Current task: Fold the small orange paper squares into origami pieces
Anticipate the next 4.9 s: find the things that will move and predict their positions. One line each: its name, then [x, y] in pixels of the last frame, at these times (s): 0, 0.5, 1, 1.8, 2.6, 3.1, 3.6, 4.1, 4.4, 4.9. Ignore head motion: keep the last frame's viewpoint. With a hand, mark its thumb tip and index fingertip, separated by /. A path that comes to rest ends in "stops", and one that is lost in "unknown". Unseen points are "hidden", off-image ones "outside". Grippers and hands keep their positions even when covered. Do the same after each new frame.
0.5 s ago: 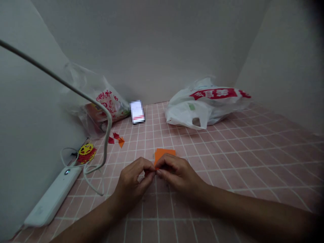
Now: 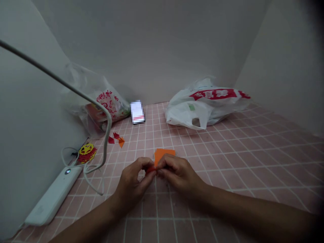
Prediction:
left hand: [151, 171]/[153, 168] [153, 170]/[148, 160] [155, 167]/[152, 173] [157, 171]/[158, 175] [153, 165]/[153, 172] [152, 165]/[150, 164] [150, 166]/[149, 164] [149, 165]/[150, 165] [152, 167]/[152, 165] [150, 163]/[152, 161]
right hand: [160, 170]/[158, 174] [157, 166]/[159, 174] [159, 163]/[164, 171] [158, 166]/[163, 172] [156, 167]/[163, 174] [158, 162]/[164, 168] [157, 165]/[162, 170] [157, 165]/[163, 170] [157, 164]/[161, 166] [153, 170]/[153, 162]

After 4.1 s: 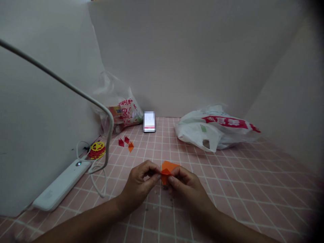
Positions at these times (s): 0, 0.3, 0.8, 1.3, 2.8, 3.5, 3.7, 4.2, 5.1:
small folded orange paper: [166, 174] [165, 175] [164, 174] [165, 172] [166, 175] [166, 176] [165, 177] [166, 181] [166, 178]
left hand: [160, 175]/[160, 175] [162, 176]/[161, 175] [161, 172]/[161, 171] [162, 172]/[164, 168] [165, 178]/[163, 177] [166, 179]/[163, 178] [165, 178]/[163, 178] [166, 184]/[166, 186] [163, 177]/[163, 179]
right hand: [168, 176]/[172, 182] [169, 175]/[171, 178] [165, 180]/[164, 172] [166, 178]/[164, 170] [166, 179]/[167, 179] [166, 178]/[169, 180] [166, 178]/[169, 181] [168, 177]/[170, 186] [170, 177]/[172, 182]

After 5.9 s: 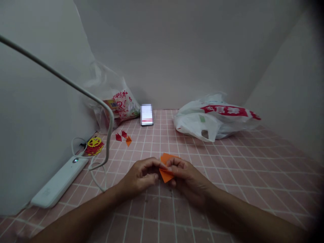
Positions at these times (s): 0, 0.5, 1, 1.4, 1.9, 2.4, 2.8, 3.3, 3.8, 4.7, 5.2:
left hand: [160, 175]/[167, 170] [162, 172]/[159, 174] [161, 171]/[160, 173] [161, 170]/[159, 172] [160, 167]/[161, 173] [157, 169]/[155, 175] [159, 170]/[158, 176] [161, 171]/[161, 176] [160, 169]/[156, 175] [159, 165]/[157, 172] [163, 169]/[158, 175]
right hand: [165, 168]/[169, 167] [162, 173]/[166, 173] [163, 172]/[165, 176] [164, 170]/[167, 175] [166, 169]/[168, 174] [166, 170]/[168, 169] [168, 169]/[170, 172] [167, 171]/[168, 173] [167, 169]/[167, 174] [165, 171]/[169, 180] [165, 171]/[170, 181]

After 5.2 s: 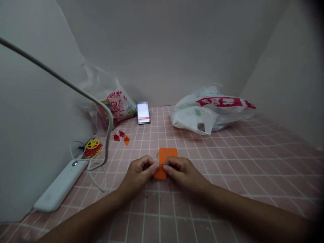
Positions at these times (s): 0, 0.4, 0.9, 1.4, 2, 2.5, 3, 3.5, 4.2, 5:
small folded orange paper: [160, 171] [160, 166] [160, 168] [160, 165] [160, 164] [159, 166] [159, 164] [160, 168] [158, 170] [158, 171]
left hand: [160, 165]/[156, 172] [160, 164]/[156, 170] [160, 165]/[159, 171] [161, 166]/[156, 172] [161, 166]/[158, 173] [161, 166]/[160, 169] [162, 168]/[161, 157] [159, 164]/[160, 163] [158, 165]/[158, 164] [157, 165]/[158, 165]
right hand: [163, 167]/[168, 176] [161, 168]/[166, 173] [160, 168]/[167, 174] [159, 171]/[164, 178] [160, 168]/[166, 180] [163, 166]/[166, 168] [164, 167]/[165, 167] [165, 166]/[164, 168] [165, 168]/[161, 171] [165, 169]/[162, 173]

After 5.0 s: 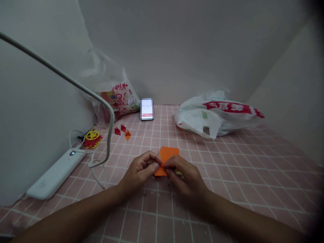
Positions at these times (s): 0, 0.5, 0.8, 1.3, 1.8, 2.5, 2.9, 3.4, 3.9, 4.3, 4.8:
right hand: [168, 169]/[164, 173] [168, 169]/[164, 171] [168, 169]/[165, 171] [169, 169]/[165, 174] [168, 171]/[162, 175] [163, 165]/[165, 168] [161, 165]/[166, 173] [161, 169]/[166, 173] [162, 171]/[166, 171] [162, 167]/[167, 173] [162, 165]/[166, 173]

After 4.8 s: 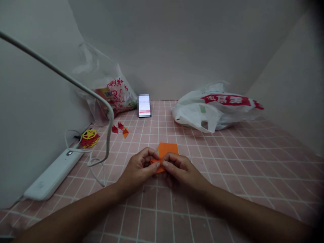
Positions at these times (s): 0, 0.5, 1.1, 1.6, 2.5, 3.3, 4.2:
left hand: [162, 164]/[158, 160] [160, 157]/[158, 163] [159, 159]/[154, 165] [159, 159]/[154, 165] [163, 161]/[158, 166] [164, 160]/[156, 166] [161, 159]/[156, 168]
right hand: [160, 161]/[164, 169] [161, 158]/[166, 164] [160, 161]/[165, 167] [160, 162]/[166, 169] [160, 159]/[164, 167] [164, 165]/[162, 164] [165, 170]/[158, 171]

